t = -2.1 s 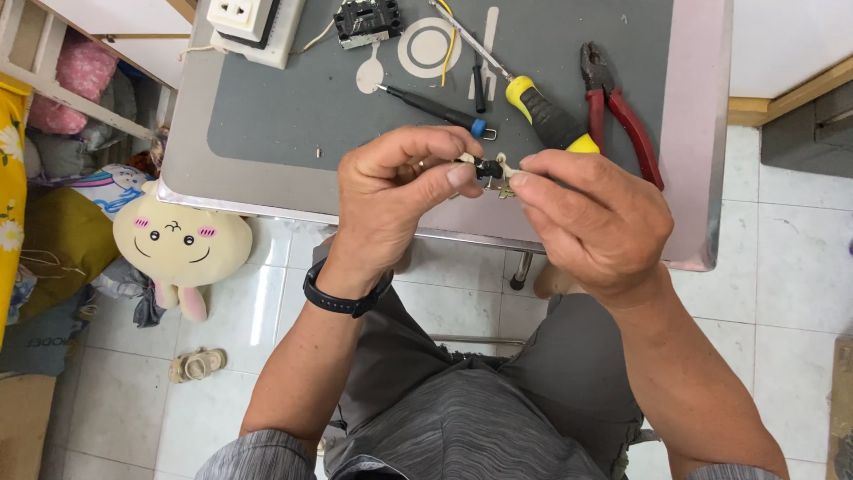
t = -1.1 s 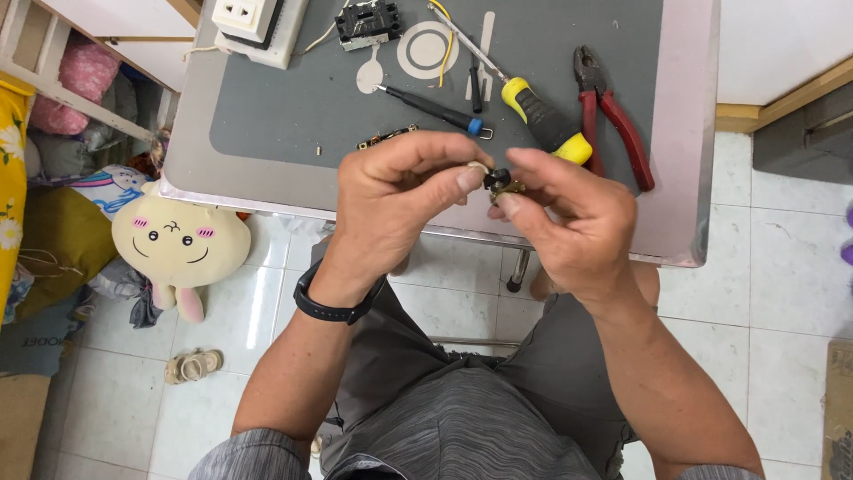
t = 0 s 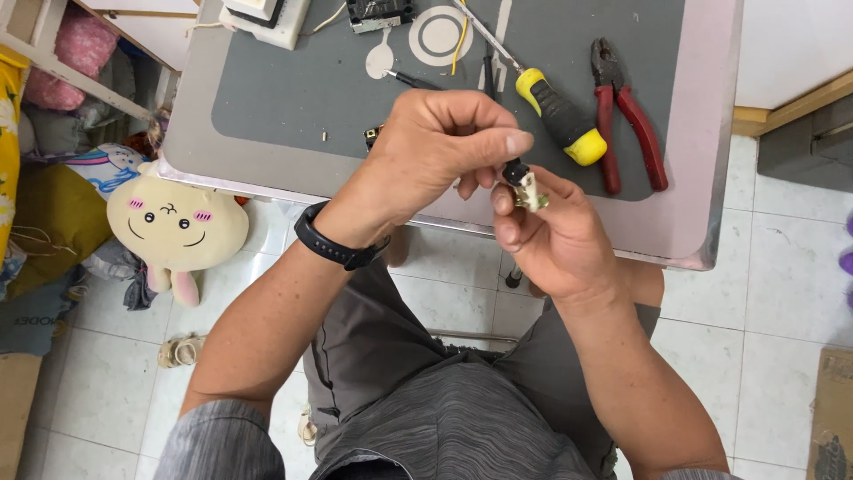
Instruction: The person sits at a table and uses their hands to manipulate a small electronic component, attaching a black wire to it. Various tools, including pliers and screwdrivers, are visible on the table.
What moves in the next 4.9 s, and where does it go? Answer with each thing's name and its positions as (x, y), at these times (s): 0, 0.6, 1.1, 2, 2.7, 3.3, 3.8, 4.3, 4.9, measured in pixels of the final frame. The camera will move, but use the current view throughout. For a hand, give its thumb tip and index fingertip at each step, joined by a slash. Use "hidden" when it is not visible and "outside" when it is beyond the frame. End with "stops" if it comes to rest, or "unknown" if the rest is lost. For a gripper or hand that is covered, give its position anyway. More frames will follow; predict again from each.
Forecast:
brass and white switch mechanism: (530, 193) (538, 170) (563, 135) (591, 152) (635, 150) (636, 157) (629, 156) (633, 155) (625, 156)
small black plastic lever: (514, 171) (514, 170) (545, 117) (513, 173) stops
left hand: (526, 138)/(512, 150) (525, 133)/(505, 155) (555, 83)/(543, 105) (521, 145)/(516, 157) (444, 134)/(456, 150) (437, 118)/(439, 127) (455, 157)/(450, 176) (464, 153)/(476, 153) (444, 138)/(456, 147)
right hand: (523, 187)/(506, 181) (568, 153)/(516, 191) (584, 142)/(550, 113) (624, 153)/(583, 147) (665, 157)/(626, 139) (665, 164)/(629, 145) (657, 164)/(620, 144) (655, 160)/(627, 145) (654, 161)/(617, 144)

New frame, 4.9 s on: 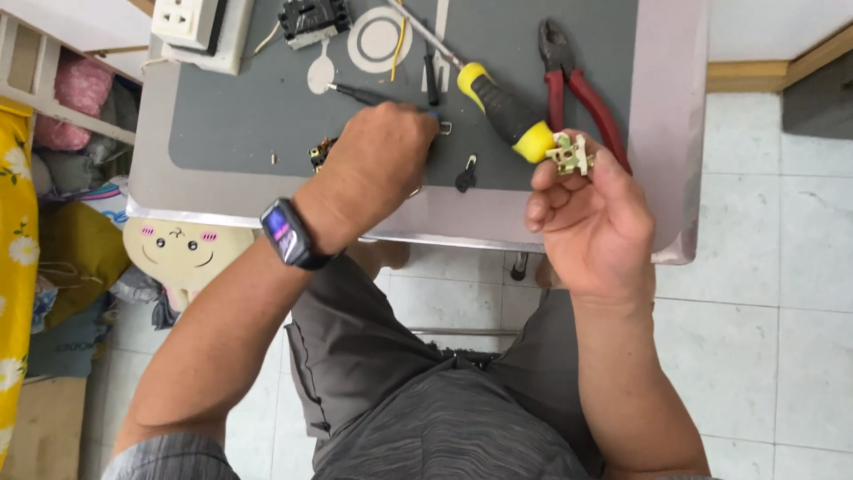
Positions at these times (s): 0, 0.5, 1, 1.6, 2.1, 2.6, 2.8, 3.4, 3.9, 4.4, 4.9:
brass and white switch mechanism: (570, 155) (569, 154) (584, 163) (535, 242) (525, 221) (548, 215) (550, 212) (557, 204) (542, 200) (523, 190) (516, 192)
small black plastic lever: (467, 176) (467, 176) (467, 169) (481, 225) (472, 189) (486, 181) (491, 178) (488, 172) (474, 171) (455, 172) (455, 179)
tiny metal spring: (404, 168) (404, 168) (404, 168) (404, 168) hidden hidden hidden hidden hidden (439, 171) (449, 173)
left hand: (395, 149)/(409, 156) (391, 126)/(402, 146) (460, 183)/(445, 199) (473, 234)/(480, 217) (399, 183)/(401, 169) (400, 195)/(391, 169) (385, 201)/(382, 188) (360, 247)/(367, 238) (364, 211)/(368, 205) (434, 169)/(451, 161) (437, 174)/(460, 180)
right hand: (601, 157)/(561, 142) (603, 160)/(571, 125) (611, 189)/(590, 136) (487, 226)/(486, 215) (491, 185)/(500, 198) (499, 189)/(500, 189) (507, 193)/(496, 208) (501, 187)/(495, 200) (489, 185)/(484, 191) (467, 181)/(466, 195) (464, 187)/(463, 203)

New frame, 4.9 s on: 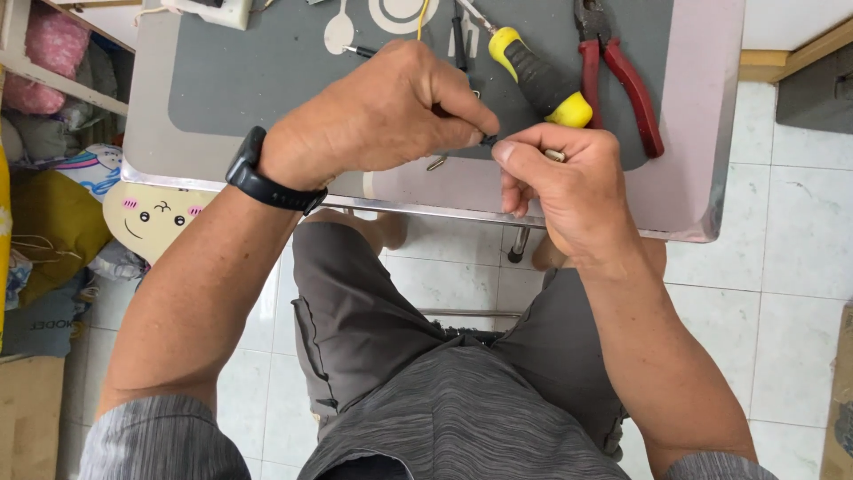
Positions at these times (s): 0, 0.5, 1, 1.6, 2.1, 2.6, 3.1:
small black plastic lever: (489, 140) (497, 140) (493, 139) (488, 148) (485, 161) stops
tiny metal spring: (485, 134) (495, 137) (491, 137) (489, 144) (484, 157) hidden hidden
left hand: (474, 133)/(497, 140) (490, 136)/(494, 138) (480, 143)/(494, 128) (464, 142)/(478, 126) (469, 144)/(486, 130) (471, 135)/(479, 157) (477, 155)/(513, 143)
right hand: (498, 150)/(495, 166) (506, 152)/(501, 166) (505, 150)/(500, 162) (502, 161)/(496, 172) (497, 173)/(494, 183) (501, 165)/(493, 161) (499, 161)/(492, 163)

